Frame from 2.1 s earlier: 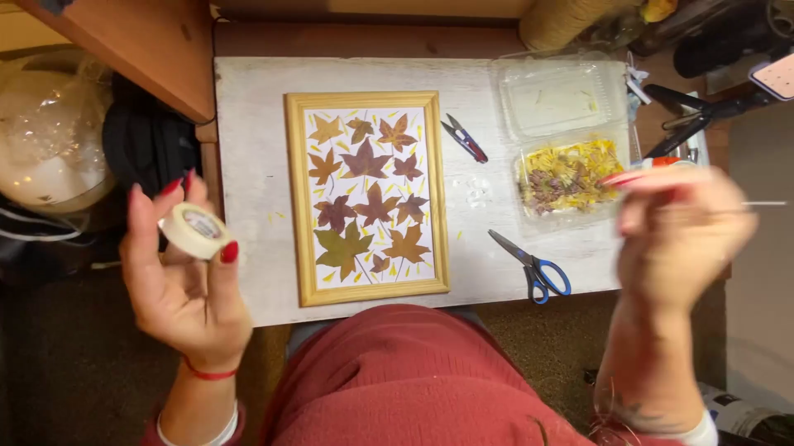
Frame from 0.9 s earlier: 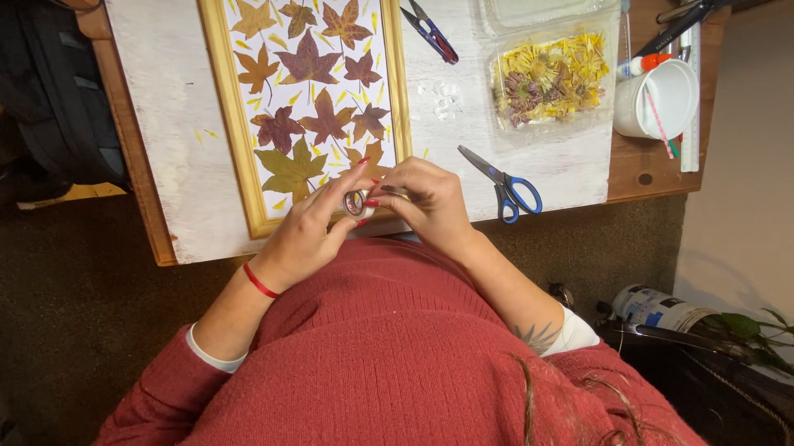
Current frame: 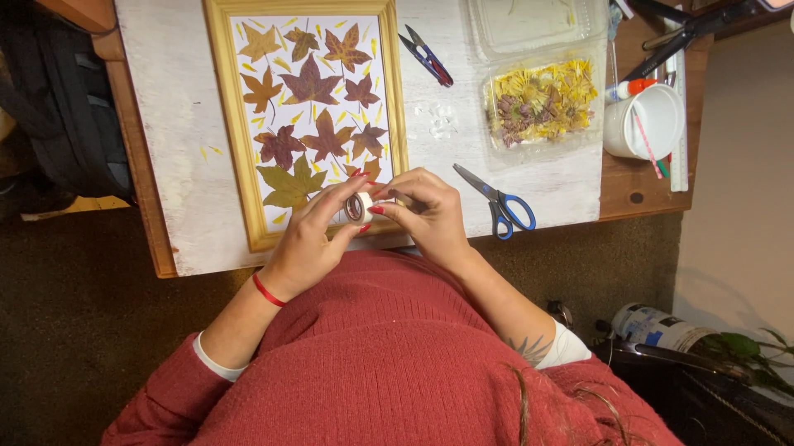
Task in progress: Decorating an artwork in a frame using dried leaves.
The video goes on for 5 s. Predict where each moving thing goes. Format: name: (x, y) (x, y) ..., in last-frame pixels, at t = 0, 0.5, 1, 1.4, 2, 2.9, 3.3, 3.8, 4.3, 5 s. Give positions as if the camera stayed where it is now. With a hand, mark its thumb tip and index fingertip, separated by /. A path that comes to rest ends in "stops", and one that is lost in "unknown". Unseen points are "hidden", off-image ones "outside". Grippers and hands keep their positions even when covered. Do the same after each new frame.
roll of white tape: (359, 208) (353, 203) (346, 201) (348, 204) (348, 205) (356, 193) (363, 192) (355, 191) (348, 187) (344, 191)
metal tweezers: (392, 201) (389, 194) (382, 197) (370, 193) (370, 194) (416, 204) (430, 207) (430, 220) stops
left hand: (360, 226)/(362, 174) (358, 221)/(359, 171) (346, 218)/(345, 164) (349, 220)/(351, 164) (350, 222)/(350, 165) (358, 212)/(360, 178) (364, 213)/(367, 175) (359, 212)/(354, 172) (353, 206)/(349, 167) (349, 211)/(346, 174)
right hand: (378, 209)/(381, 196) (374, 203)/(375, 190) (365, 204)/(368, 185) (365, 201)/(370, 187) (363, 203)/(369, 189) (444, 218)/(434, 200) (418, 218)/(415, 194) (497, 224)/(505, 201) (498, 230)/(511, 198) (492, 239)/(505, 187)

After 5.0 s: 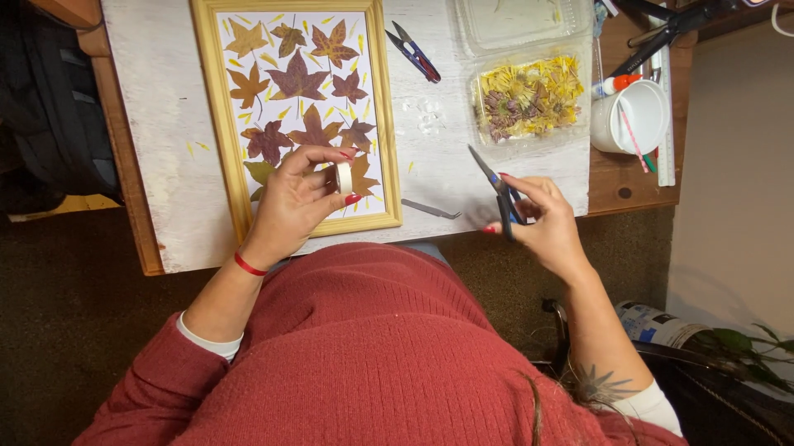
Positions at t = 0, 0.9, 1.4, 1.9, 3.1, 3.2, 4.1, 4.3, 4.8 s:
roll of white tape: (342, 177) (350, 182) (356, 183) (358, 184) (206, 204) stops
blue-handled scissors: (500, 187) (430, 169) (429, 168) (430, 169) (484, 183) (485, 180) (492, 176) stops
left hand: (348, 198)/(345, 159) (351, 200)/(355, 165) (359, 201)/(361, 164) (360, 203)/(363, 166) (218, 214)/(203, 188) (215, 212)/(197, 190) (341, 195)/(353, 171) (340, 189)/(352, 168) (345, 188)/(359, 169)
right hand: (492, 227)/(504, 174) (450, 190)/(430, 151) (446, 190)/(425, 151) (446, 191)/(428, 153) (484, 213)/(495, 178) (487, 212)/(496, 174) (386, 187)/(401, 184) (387, 183)/(404, 175) (378, 180)/(392, 175)

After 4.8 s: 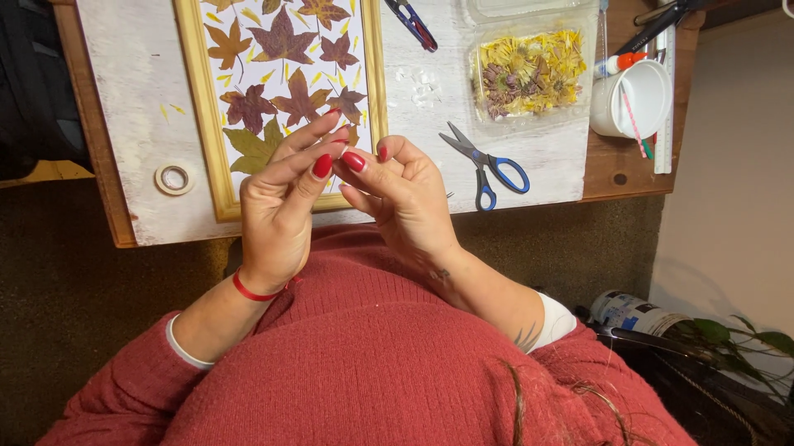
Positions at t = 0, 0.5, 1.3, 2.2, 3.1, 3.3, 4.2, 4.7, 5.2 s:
metal tweezers: (415, 190) (415, 190) (415, 190) (415, 190) (420, 178) (425, 170) (439, 120) (418, 105) (407, 103)
left hand: (326, 166)/(342, 145) (315, 158)/(333, 139) (290, 130)/(336, 128) (251, 108)/(327, 115) (251, 107)/(326, 113) (249, 107)/(325, 113) (256, 126)/(329, 124) (247, 106)/(333, 112) (255, 107)/(338, 113)
right hand: (363, 159)/(378, 154) (357, 155)/(380, 158) (398, 149)/(410, 146) (434, 160)/(448, 154) (425, 185)/(434, 180) (431, 177)/(441, 170) (433, 118)/(426, 98) (406, 107)/(403, 103) (391, 107)/(388, 102)

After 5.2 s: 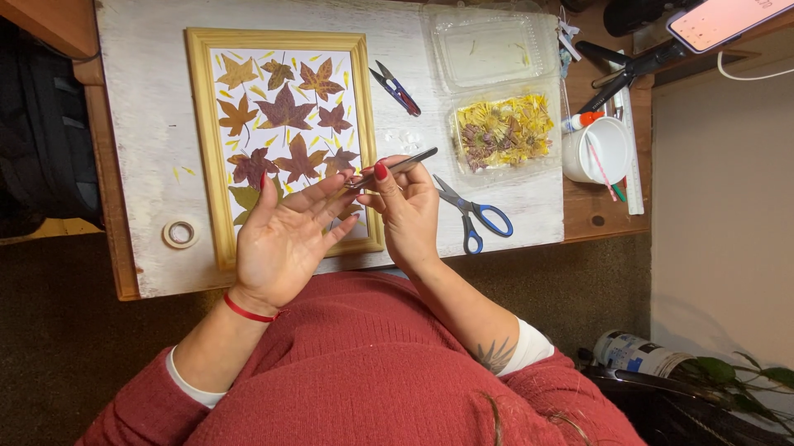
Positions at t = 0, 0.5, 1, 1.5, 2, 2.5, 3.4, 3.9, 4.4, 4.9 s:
metal tweezers: (397, 167) (402, 168) (403, 169) (395, 174) (390, 176) (387, 174) (381, 177) (441, 159) (423, 172) (415, 169)
left hand: (265, 177)/(337, 178) (272, 178)/(341, 182) (294, 192)/(343, 177) (323, 219)/(324, 209) (349, 231)/(353, 207) (356, 230)/(356, 204) (358, 232)/(355, 202) (357, 234)/(358, 204) (388, 244)/(388, 208) (390, 242)/(388, 203)
right hand: (384, 171)/(381, 166) (385, 169)/(385, 168) (385, 169)/(388, 168) (379, 179)/(384, 179) (376, 179)/(381, 179) (374, 177)/(379, 178) (373, 178)/(377, 179) (426, 159)/(427, 159) (414, 172)/(415, 174) (408, 169)/(411, 172)

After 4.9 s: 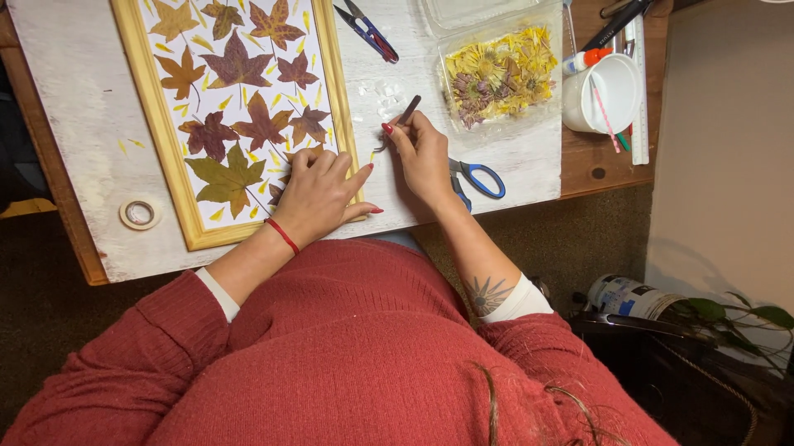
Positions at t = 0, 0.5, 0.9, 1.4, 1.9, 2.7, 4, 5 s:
metal tweezers: (397, 125) (393, 122) (389, 122) (394, 121) (373, 128) (369, 132) hidden (392, 129)
small yellow petal: (371, 157) (371, 157) (370, 157) (369, 158) (335, 160) (332, 164) hidden hidden
left hand: (372, 209)/(368, 166) (372, 209)/(368, 168) (373, 209)/(365, 165) (369, 209)/(364, 167) (323, 206)/(315, 180) (336, 202)/(334, 170) (295, 196)/(287, 172) (303, 199)/(289, 172)
right hand: (389, 126)/(394, 129) (385, 124)/(390, 126) (381, 126)/(388, 128) (385, 123)/(389, 129) (363, 131)/(362, 133) (358, 132)/(362, 135) (347, 188)/(341, 164) (386, 134)/(381, 146)

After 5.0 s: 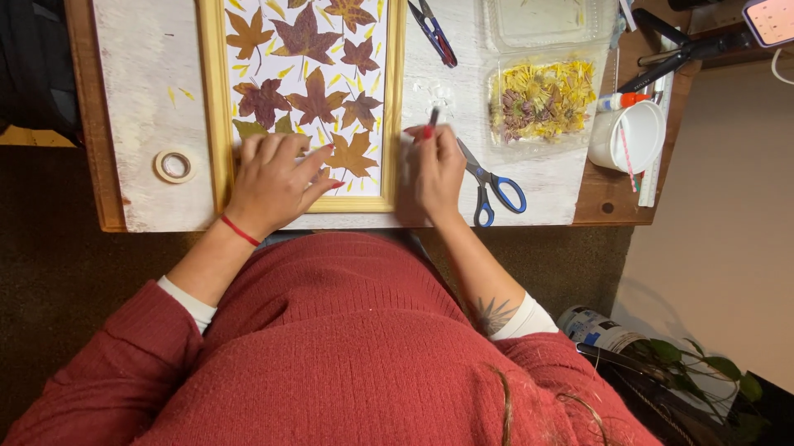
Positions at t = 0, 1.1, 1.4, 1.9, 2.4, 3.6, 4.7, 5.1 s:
metal tweezers: (429, 129) (388, 101) (387, 98) (383, 99) (385, 100) (374, 96) (450, 118) (443, 114)
left hand: (334, 180)/(327, 151) (354, 187)/(344, 143) (357, 186)/(345, 142) (356, 187)/(344, 143) (356, 185)/(345, 141) (224, 172)/(213, 151) (187, 179)/(174, 156) (194, 170)/(175, 140)
right hand: (423, 133)/(415, 144) (378, 107)/(387, 100) (377, 106)/(385, 96) (374, 105)/(380, 95) (375, 106)/(381, 98) (365, 105)/(369, 95) (440, 122)/(448, 115) (432, 120)/(440, 112)

